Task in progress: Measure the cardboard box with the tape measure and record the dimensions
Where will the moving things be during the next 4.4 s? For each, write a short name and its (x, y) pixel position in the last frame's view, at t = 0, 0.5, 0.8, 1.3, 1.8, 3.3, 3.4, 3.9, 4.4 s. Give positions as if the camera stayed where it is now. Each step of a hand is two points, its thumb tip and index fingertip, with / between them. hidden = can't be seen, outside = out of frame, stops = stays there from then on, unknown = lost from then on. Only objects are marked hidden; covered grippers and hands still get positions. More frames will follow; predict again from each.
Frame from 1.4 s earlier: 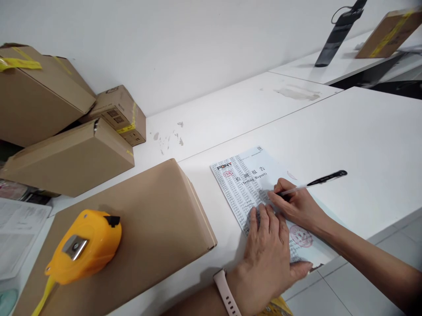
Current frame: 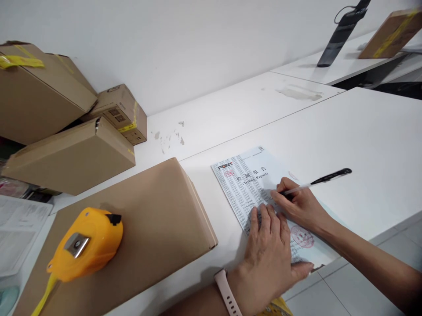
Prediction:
yellow tape measure: (86, 244) (86, 244) (86, 244) (86, 244) (86, 244) hidden (118, 217) outside outside
pen with black cap: (312, 183) (310, 184) (312, 183) (313, 181) (312, 182) (257, 182) (259, 185) stops
right hand: (270, 191)/(282, 200) (268, 192)/(282, 200) (269, 191)/(282, 200) (269, 190)/(282, 199) (271, 190)/(281, 198) (282, 177)/(271, 177) (281, 186)/(268, 182) unknown

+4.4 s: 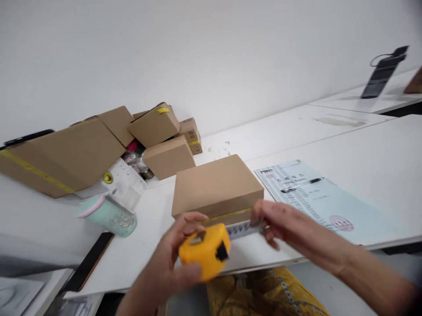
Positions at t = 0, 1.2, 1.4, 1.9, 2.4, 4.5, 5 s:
yellow tape measure: (206, 252) (156, 196) (155, 196) (154, 210) (230, 253) (174, 266) (169, 225)
left hand: (200, 260)/(200, 218) (151, 184)/(159, 190) (148, 186)/(161, 188) (143, 212)/(156, 192) (216, 255)/(228, 224) (159, 271)/(166, 240) (160, 218)/(167, 199)
right hand: (258, 205)/(257, 222) (237, 169)/(247, 180) (237, 169)/(244, 177) (239, 162)/(241, 167) (212, 145)/(212, 151) unknown

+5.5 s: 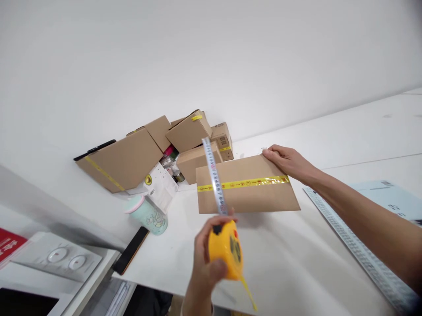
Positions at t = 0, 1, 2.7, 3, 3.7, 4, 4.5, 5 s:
yellow tape measure: (226, 250) (268, 275) outside outside (277, 252) stops
flat cardboard box with yellow tape seam: (247, 185) (245, 182) (237, 200) stops
pen with black cap: (414, 221) (414, 221) (414, 221) (414, 221) (391, 223) outside outside outside
left hand: (218, 263)/(228, 222) (280, 300)/(269, 247) unknown
right hand: (262, 151)/(268, 160) (262, 157)/(239, 157) outside outside outside outside (419, 228)/outside (418, 234)/outside

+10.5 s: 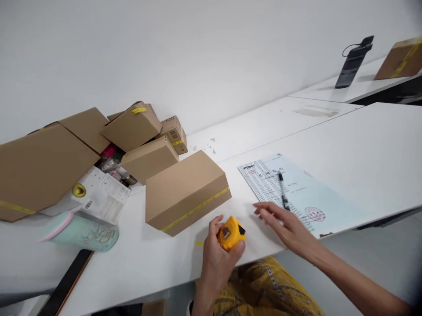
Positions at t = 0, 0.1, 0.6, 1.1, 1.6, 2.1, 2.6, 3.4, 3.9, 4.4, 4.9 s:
yellow tape measure: (231, 234) (238, 250) (130, 214) (113, 214) (128, 206) (127, 206) (195, 267) (206, 225) (212, 227) (142, 273) (117, 250)
flat cardboard box with yellow tape seam: (187, 192) (187, 192) (187, 192) (187, 192) (187, 192) (187, 192) (187, 192) (187, 192) (187, 192) (187, 192) (200, 200)
left hand: (236, 237)/(221, 216) (244, 258)/(229, 225) (124, 208)/(134, 201) (112, 204)/(122, 205) (125, 198)/(133, 197) (122, 197)/(131, 196) (188, 312)/(206, 248) (186, 218)/(200, 203) (196, 218)/(205, 203) (139, 280)/(130, 249) (92, 254)/(112, 225)
right hand: (261, 210)/(253, 209) (248, 220)/(240, 235) (224, 149)/(230, 156) (201, 157)/(210, 161) (200, 160)/(209, 166) (202, 161)/(214, 169) (183, 151)/(195, 158) (178, 159)/(176, 161) (180, 163)/(178, 166) (216, 154)/(213, 158) (214, 168)/(215, 160)

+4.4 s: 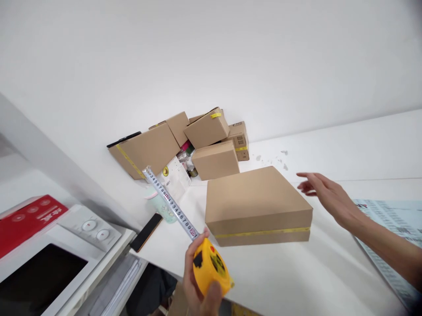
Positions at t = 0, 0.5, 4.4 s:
yellow tape measure: (211, 268) (193, 233) (239, 221)
flat cardboard box with yellow tape seam: (257, 206) (276, 222) (268, 215)
left hand: (214, 276)/(202, 238) (183, 228)/(192, 210) (277, 228)/(250, 198)
right hand: (305, 173)/(295, 176) (309, 192)/(304, 181) outside

